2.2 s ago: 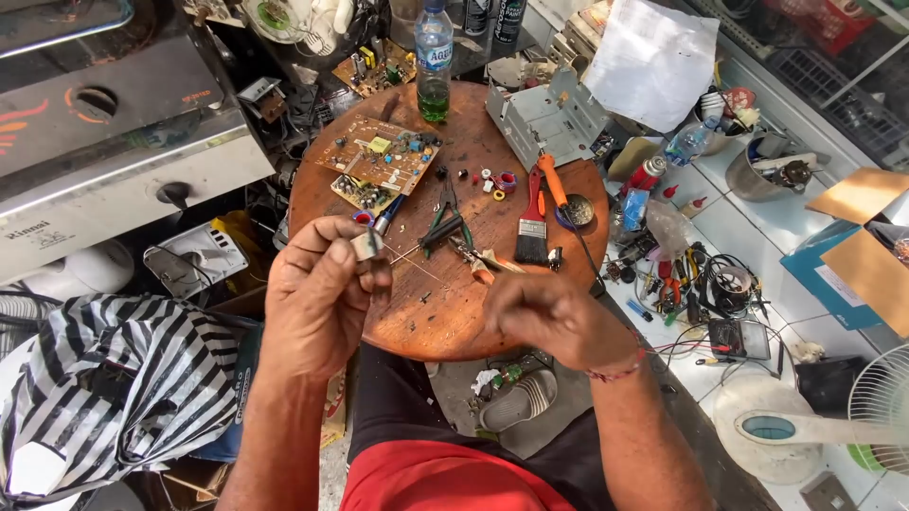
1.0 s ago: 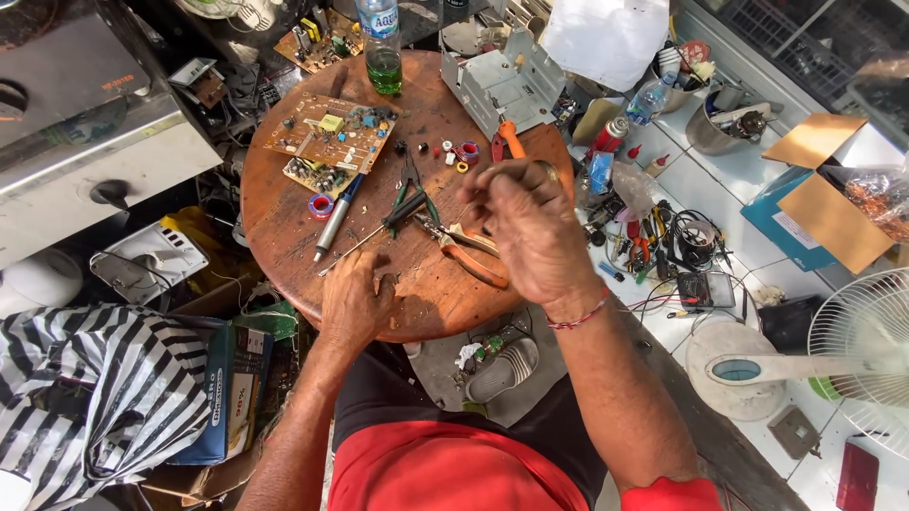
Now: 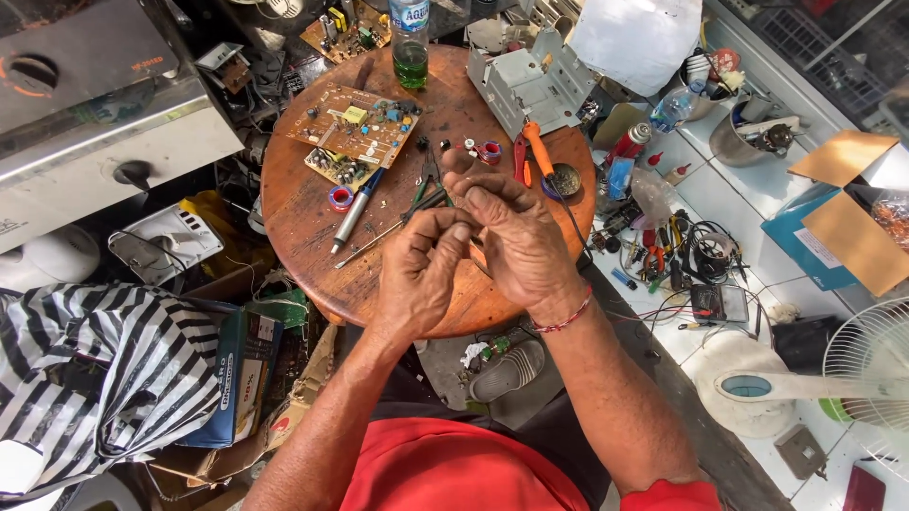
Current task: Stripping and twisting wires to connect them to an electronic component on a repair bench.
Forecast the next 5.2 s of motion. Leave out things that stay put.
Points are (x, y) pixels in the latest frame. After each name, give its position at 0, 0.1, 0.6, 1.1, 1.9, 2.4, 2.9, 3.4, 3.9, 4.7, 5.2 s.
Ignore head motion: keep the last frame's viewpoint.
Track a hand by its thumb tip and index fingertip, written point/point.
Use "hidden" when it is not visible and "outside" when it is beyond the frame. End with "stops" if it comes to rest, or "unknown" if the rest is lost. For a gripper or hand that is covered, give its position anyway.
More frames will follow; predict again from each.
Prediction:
small white coil bobbin: hidden hidden (413, 289) (409, 308) hidden hidden (401, 343) (393, 328) (397, 331) (404, 335) (417, 270)
thin copper wire: (466, 227) (461, 204) (470, 230) (428, 226) (406, 282) (428, 258) (419, 267) (407, 259) (403, 258) (409, 269) (422, 252)
left hand: (466, 226)/(474, 228) (442, 221)/(453, 230) (422, 242)/(435, 264) (386, 221)/(381, 226) (382, 222)/(360, 207) (421, 283)/(437, 234) (413, 291)/(428, 235) (409, 288)/(408, 233) (401, 284)/(404, 235) (407, 298)/(416, 232) (425, 284)/(413, 223)
right hand: (466, 188)/(457, 184) (486, 184)/(475, 184) (532, 212)/(525, 218) (495, 270)/(490, 265) (436, 315)/(422, 312) (439, 260)/(426, 244) (427, 272)/(411, 270) (420, 267)/(409, 269) (423, 272)/(392, 270) (423, 271)/(425, 280) (427, 247)/(422, 254)

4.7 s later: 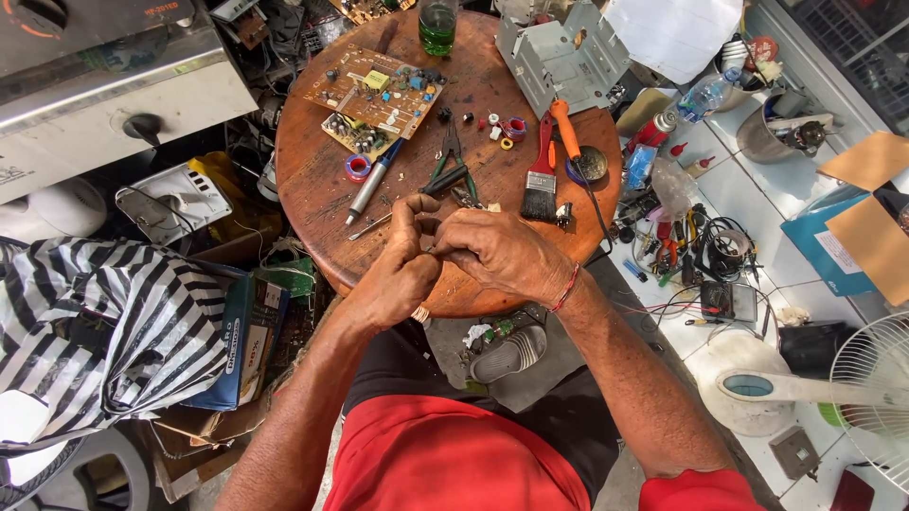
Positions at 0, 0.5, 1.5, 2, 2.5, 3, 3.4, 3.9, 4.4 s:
small white coil bobbin: (420, 314) (438, 248) (436, 280) stops
thin copper wire: (430, 246) (446, 229) (456, 231) (460, 243) (456, 239) (451, 238) (447, 233) (435, 236) (441, 227)
left hand: (426, 275)/(439, 208) (447, 262)/(439, 198) (441, 233)/(445, 263) (452, 259)/(441, 262) (433, 244)/(438, 244) (433, 234)/(444, 247) (425, 232)/(432, 231) (426, 230)/(436, 227) (428, 230)/(439, 234)
right hand: (445, 249)/(447, 258) (452, 224)/(446, 232) (464, 244)/(453, 212) (472, 231)/(465, 233) (473, 239)/(469, 237) (471, 250)/(465, 243) (461, 244)/(456, 239) (441, 253)/(438, 248) (463, 245)/(449, 219)

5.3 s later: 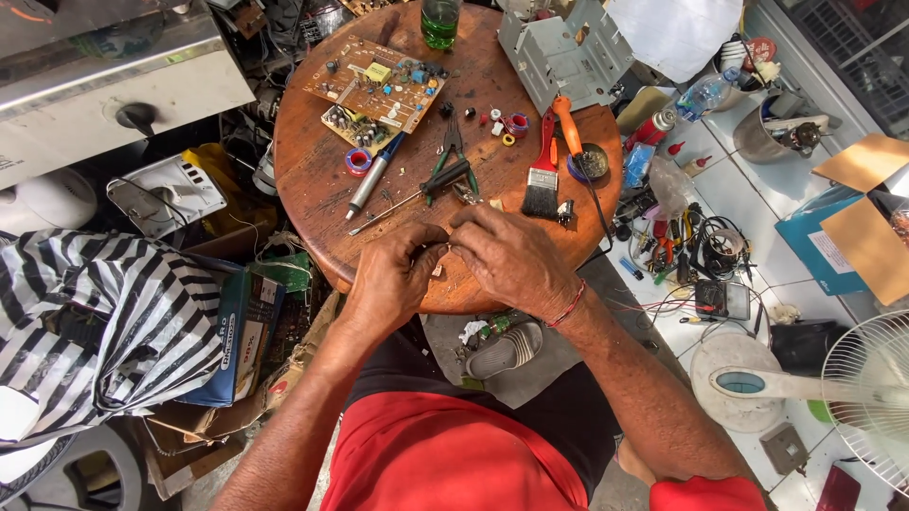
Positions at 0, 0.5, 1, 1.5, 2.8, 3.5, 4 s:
thin copper wire: (447, 246) (447, 247) (462, 248) (462, 252) (466, 250) (467, 257) (467, 269)
left hand: (446, 248)/(448, 241) (449, 250)/(450, 258) (445, 246)/(451, 246) (452, 258)/(451, 254) (449, 256)/(455, 254) (457, 269)/(458, 266) (459, 277)/(461, 277)
right hand: (455, 245)/(454, 244) (469, 257)/(452, 243) (458, 261)/(458, 221) (470, 250)/(468, 275) (488, 249)/(487, 251) (481, 252)/(474, 254) (474, 275)/(473, 273)

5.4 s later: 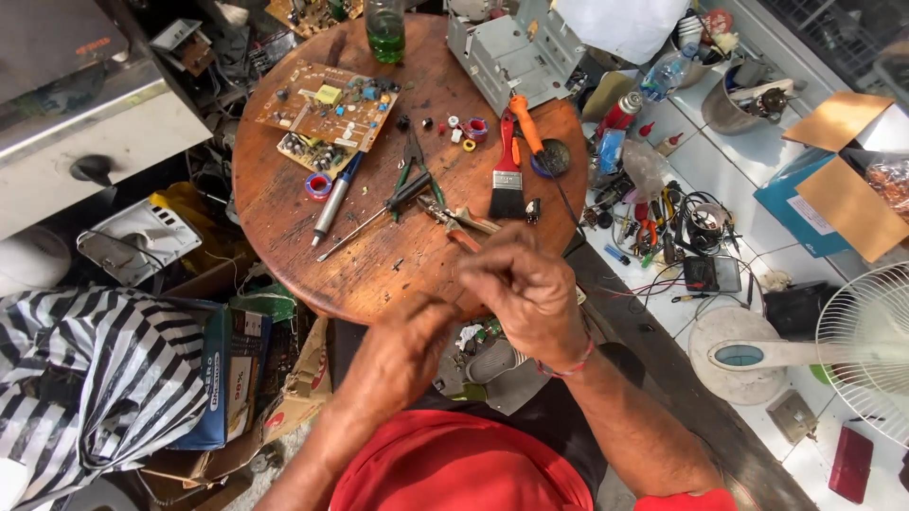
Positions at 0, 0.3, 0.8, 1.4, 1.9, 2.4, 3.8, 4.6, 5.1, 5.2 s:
thin copper wire: hidden hidden hidden (457, 437) (469, 420) (482, 401) (469, 321) (471, 297) (468, 276) (463, 284)
left hand: (452, 326)/(461, 317) (421, 327)/(429, 315) (442, 342)/(445, 341) (451, 350)/(446, 356) (452, 359)/(465, 358) (490, 371)/(486, 368) (476, 363)/(468, 364) (450, 322)/(449, 287) (446, 336)/(443, 318) (441, 336)/(442, 312)
right hand: (470, 276)/(460, 267) (447, 368)/(447, 366) (485, 313)/(459, 311) (479, 415)/(477, 412) (505, 388)/(521, 369) (496, 396)/(511, 379) (494, 325)/(513, 309) (498, 304)/(484, 296) (493, 287)/(484, 277) (491, 295)/(482, 288)

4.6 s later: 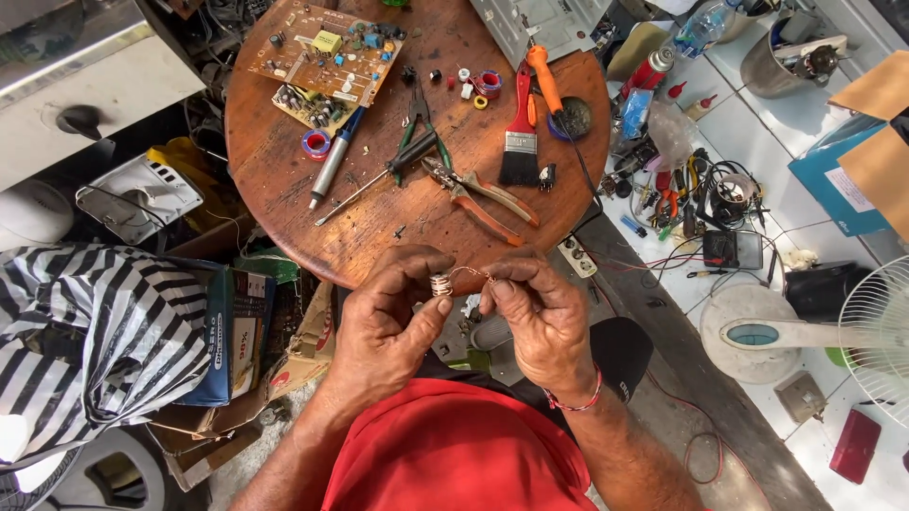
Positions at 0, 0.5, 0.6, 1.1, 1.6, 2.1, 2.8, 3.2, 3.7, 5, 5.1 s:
small white coil bobbin: (442, 285) (439, 303) (432, 297) (436, 295) (466, 343) (462, 324) (417, 266) (417, 253) hidden hidden hidden
thin copper wire: (470, 271) (468, 248) (462, 257) (455, 292) (477, 251) (477, 297) (445, 355) (446, 390) (469, 281) (451, 401) (450, 412)
left hand: (445, 297)/(446, 260) (442, 312)/(440, 292) (436, 312)/(438, 286) (435, 304)/(428, 285) (465, 354)/(465, 342) (456, 330)/(457, 328) (399, 255)/(406, 245) (403, 253)/(388, 245) (429, 324)/(435, 332) (455, 340)/(457, 332) (441, 331)/(446, 324)
right hand: (499, 280)/(484, 271) (494, 260)/(485, 250) (493, 269)/(482, 261) (470, 291)/(454, 292) (498, 239)/(499, 232) (498, 290)/(501, 284) (473, 347)/(459, 354) (467, 410)/(467, 409) (506, 276)/(491, 275) (517, 297)/(500, 300) (475, 400)/(468, 398)

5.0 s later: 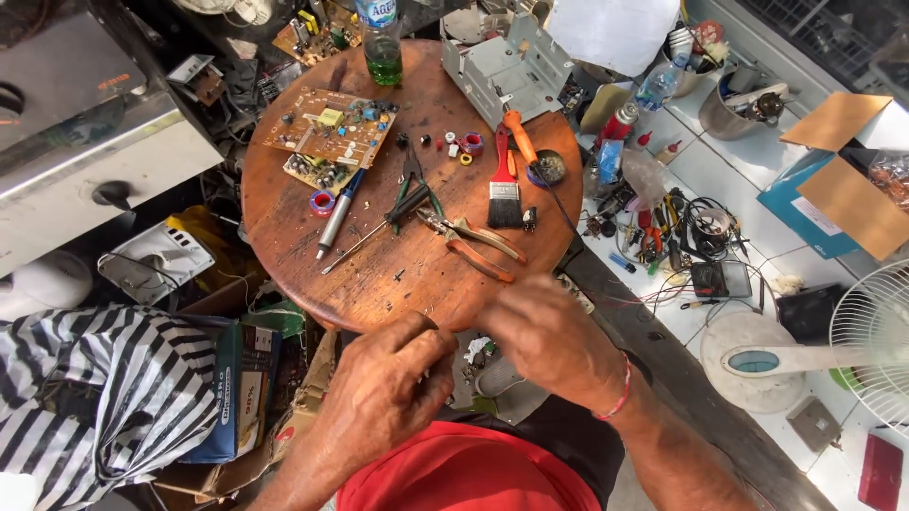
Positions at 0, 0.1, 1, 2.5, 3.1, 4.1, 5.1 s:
small white coil bobbin: hidden hidden hidden (445, 328) (453, 354) hidden (444, 330)
thin copper wire: (450, 419) (449, 429) (467, 317) (497, 292) hidden (479, 291) (491, 275)
left hand: (449, 361)/(451, 353) (437, 353)/(441, 347) (452, 368)/(452, 360) (437, 336)/(436, 323) (440, 363)/(440, 352) (435, 320)/(448, 307) (435, 326)/(446, 328)
right hand: (504, 321)/(490, 324) (471, 416)/(465, 416) (478, 314)/(475, 309) (534, 283)/(525, 293) (480, 289)/(473, 285) (503, 277)/(492, 273) (516, 271)/(508, 266)

